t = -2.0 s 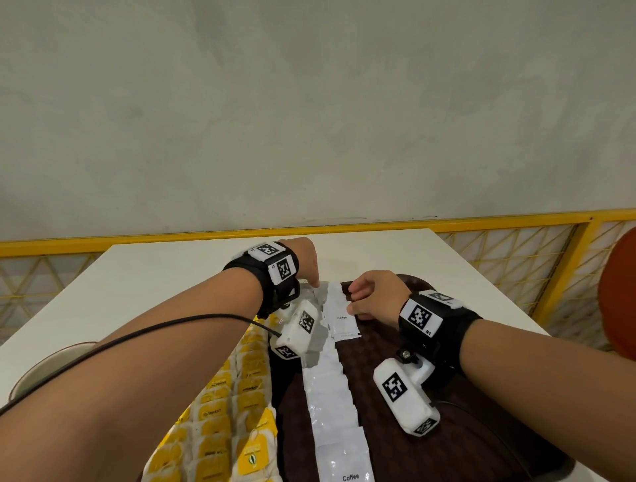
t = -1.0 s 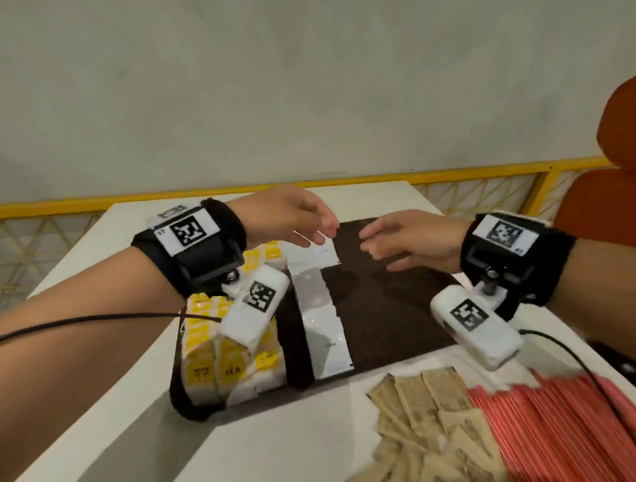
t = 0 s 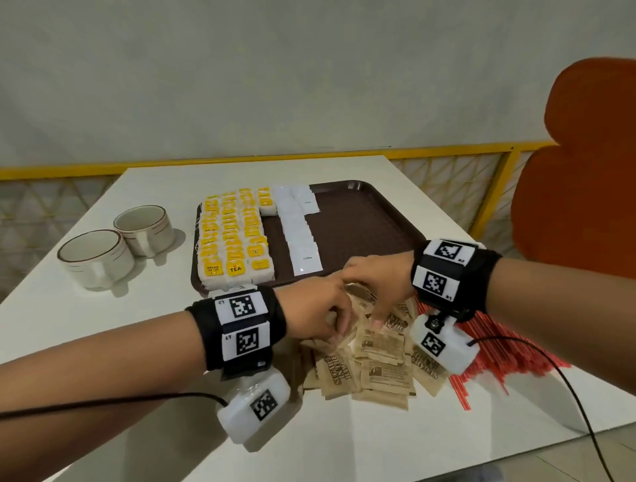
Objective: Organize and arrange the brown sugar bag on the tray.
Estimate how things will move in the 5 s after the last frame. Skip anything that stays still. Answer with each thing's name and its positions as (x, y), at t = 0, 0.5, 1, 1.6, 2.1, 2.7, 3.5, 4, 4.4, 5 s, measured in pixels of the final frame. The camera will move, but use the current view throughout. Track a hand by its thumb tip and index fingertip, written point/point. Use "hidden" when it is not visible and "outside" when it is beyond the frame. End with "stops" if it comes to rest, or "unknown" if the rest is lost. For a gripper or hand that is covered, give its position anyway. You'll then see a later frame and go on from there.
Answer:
bunch of brown sugar packets: (346, 323) (304, 278) (280, 267) (260, 258) (258, 257) (257, 255) (277, 253) (269, 260) (263, 256) (281, 268)
bunch of brown sugar packets: (378, 316) (350, 294) (337, 315) (331, 295) (328, 314) (332, 296) (307, 277) (319, 263) (320, 266) (317, 284)
left hand: (338, 336)/(344, 332) (305, 288)/(303, 283) (284, 277)/(280, 268) (258, 264)/(251, 257) (255, 265)/(249, 257) (254, 260)/(247, 253) (272, 258)/(260, 246) (244, 267)/(259, 252) (243, 258)/(239, 237) (281, 264)/(297, 257)
right hand: (374, 330)/(324, 286) (361, 267)/(357, 270) (336, 322)/(337, 304) (324, 299)/(318, 277) (319, 327)/(303, 288) (313, 294)/(318, 283) (286, 277)/(278, 259) (316, 264)/(304, 249) (312, 270)/(297, 253) (294, 292)/(285, 271)

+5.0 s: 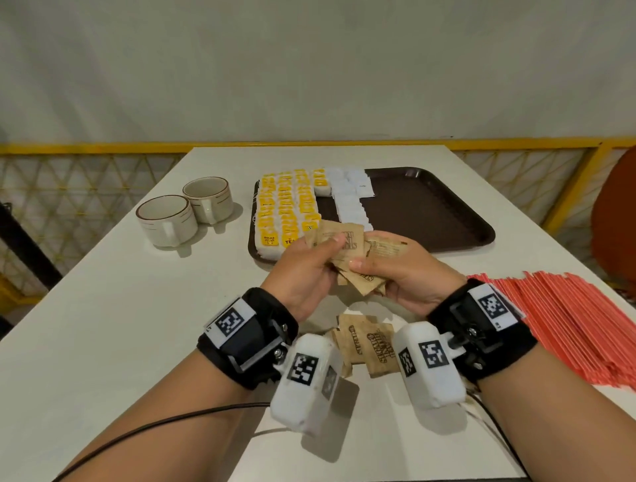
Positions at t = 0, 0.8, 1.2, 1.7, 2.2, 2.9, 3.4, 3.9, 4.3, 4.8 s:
bunch of brown sugar packets: (336, 244) (321, 248) (320, 247) (314, 254) (317, 237) (328, 248) (321, 255) (314, 227) (306, 252) (326, 255)
bunch of brown sugar packets: (373, 262) (371, 251) (368, 255) (364, 265) (377, 245) (375, 251) (372, 245) (383, 249) (374, 255) (367, 265)
left hand: (340, 236)/(355, 231) (346, 252)/(349, 239) (319, 228)/(331, 226) (336, 268)/(337, 253) (341, 238)/(345, 227) (309, 219)/(355, 231) (297, 217)/(324, 229) (318, 234)/(307, 216) (311, 219)/(330, 229) (326, 225)/(353, 239)
right hand: (353, 264)/(342, 244) (362, 251)/(362, 242) (357, 253)/(352, 245) (355, 264)/(347, 255) (364, 241)/(355, 236) (358, 248)/(350, 244) (361, 237)/(346, 237) (362, 241)/(355, 228) (361, 252)/(352, 236) (346, 260)/(337, 245)

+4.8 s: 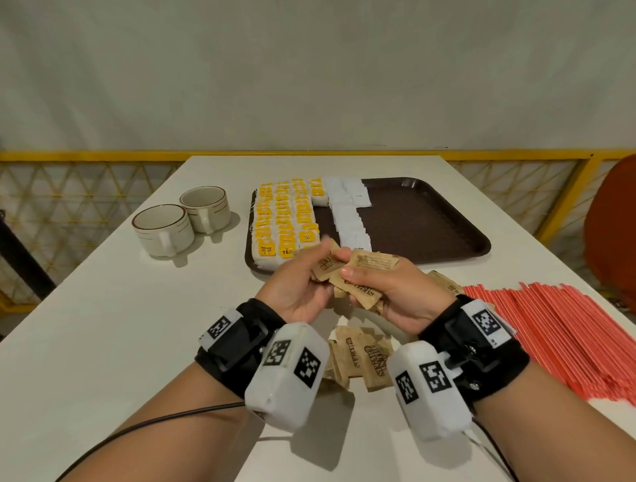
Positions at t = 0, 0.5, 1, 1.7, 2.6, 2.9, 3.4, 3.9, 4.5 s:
bunch of brown sugar packets: (323, 266) (312, 269) (307, 258) (320, 270) (339, 277) (324, 278) (325, 275) (333, 273) (323, 265)
bunch of brown sugar packets: (365, 276) (368, 265) (376, 267) (374, 275) (387, 261) (409, 249) (392, 256) (384, 265) (387, 262)
left hand: (323, 236)/(350, 250) (335, 252)/(331, 250) (330, 259)/(323, 241) (298, 225)/(358, 247) (375, 282)/(371, 274) (349, 261)/(353, 249) (333, 237)/(359, 257) (352, 265)/(365, 261) (335, 253)/(342, 252)
right hand: (343, 272)/(334, 256) (362, 261)/(354, 244) (360, 252)/(346, 240) (354, 252)/(356, 253) (369, 252)/(371, 234) (388, 230)/(392, 220) (367, 242)/(369, 236) (351, 263)/(352, 261) (374, 241)/(367, 238)

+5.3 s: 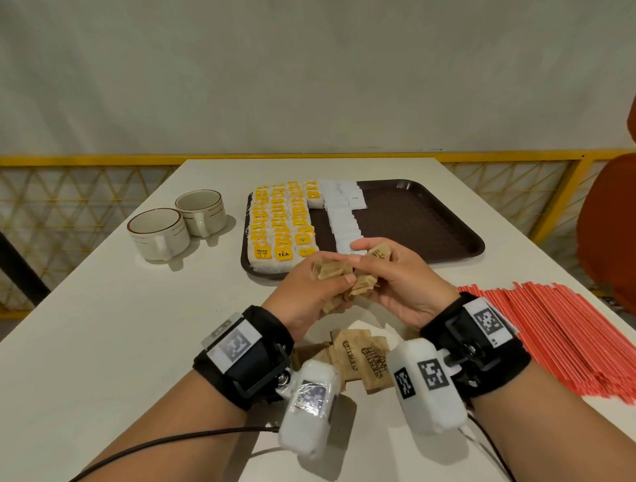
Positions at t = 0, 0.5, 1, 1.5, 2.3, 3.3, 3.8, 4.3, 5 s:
bunch of brown sugar packets: (335, 280) (321, 274) (315, 254) (316, 254) (332, 278) (314, 260) (321, 263) (326, 271) (305, 229)
bunch of brown sugar packets: (371, 268) (359, 255) (374, 229) (379, 241) hidden hidden hidden hidden hidden
left hand: (356, 277)/(351, 261) (335, 247)/(341, 248) (318, 249)/(314, 234) (317, 249)/(316, 236) (311, 226)/(363, 257) (321, 234)/(341, 233) (351, 272)/(350, 242) (352, 277)/(363, 264) (328, 208)/(339, 207)
right hand: (349, 260)/(350, 246) (353, 258)/(345, 234) (379, 234)/(377, 223) (381, 230)/(377, 215) (326, 268)/(327, 259) (293, 281)/(298, 252) (332, 268)/(310, 242) (332, 270)/(317, 248) (358, 195)/(355, 189)

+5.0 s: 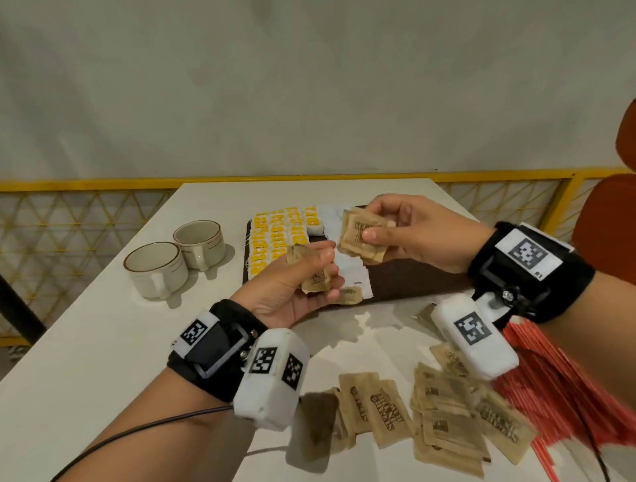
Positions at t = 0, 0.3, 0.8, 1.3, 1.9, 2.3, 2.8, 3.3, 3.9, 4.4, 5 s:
bunch of brown sugar packets: (311, 270) (314, 181) (353, 181) hidden hidden hidden (328, 186) (323, 184) (351, 197) (329, 185) (330, 193)
brown sugar packet: (363, 235) (398, 184) (372, 210) (370, 218) (369, 219) (368, 219) (368, 214) stops
brown sugar packet: (348, 295) (348, 295) (348, 295) (348, 295) (348, 295) (348, 295) (340, 302) (347, 264) (376, 210) (381, 206) (374, 221)
left hand: (335, 251)/(344, 246) (327, 196)/(335, 195) (358, 188)/(359, 190) (359, 200)/(354, 200) (357, 198)/(354, 198) (357, 192)/(357, 195) (343, 193)/(346, 197) (339, 190)/(344, 196) (370, 207)/(371, 207) (348, 190)/(348, 195) (347, 198)/(349, 202)
right hand: (365, 237)/(361, 229) (394, 180)/(400, 170) (373, 202)/(377, 200) (374, 211)/(375, 207) (377, 212)/(383, 204) (374, 204)/(386, 202) (342, 302)/(331, 283) (349, 248)/(349, 254) (380, 204)/(381, 201) (390, 205)/(387, 197) (377, 214)/(382, 207)

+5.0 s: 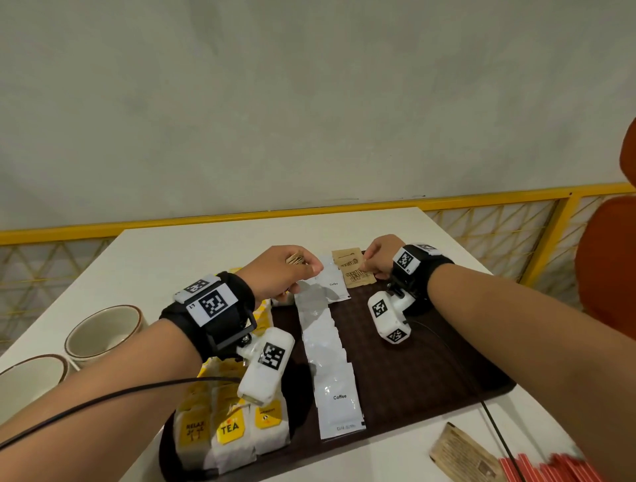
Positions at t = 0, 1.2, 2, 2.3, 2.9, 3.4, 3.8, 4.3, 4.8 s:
bunch of brown sugar packets: (296, 258) (326, 264) (340, 252) (344, 248) hidden hidden hidden (343, 231) hidden
brown sugar packet: hidden hidden (365, 242) (370, 272) (367, 281) (366, 282) stops
left hand: (319, 264)/(322, 268) (355, 291)/(360, 266) (347, 225)/(349, 238) (351, 256)/(352, 256) (344, 261)/(341, 258) (347, 261)/(341, 258) (347, 269)/(346, 267) (353, 237)/(358, 218) (364, 226)/(373, 236)
right hand: (361, 269)/(367, 262) (334, 273)/(327, 255) (367, 247)/(370, 239) (377, 272)/(367, 264) (372, 281)/(375, 271) (374, 283)/(375, 273) (372, 281)/(375, 271) (364, 254)/(368, 255) (362, 245)/(365, 243)

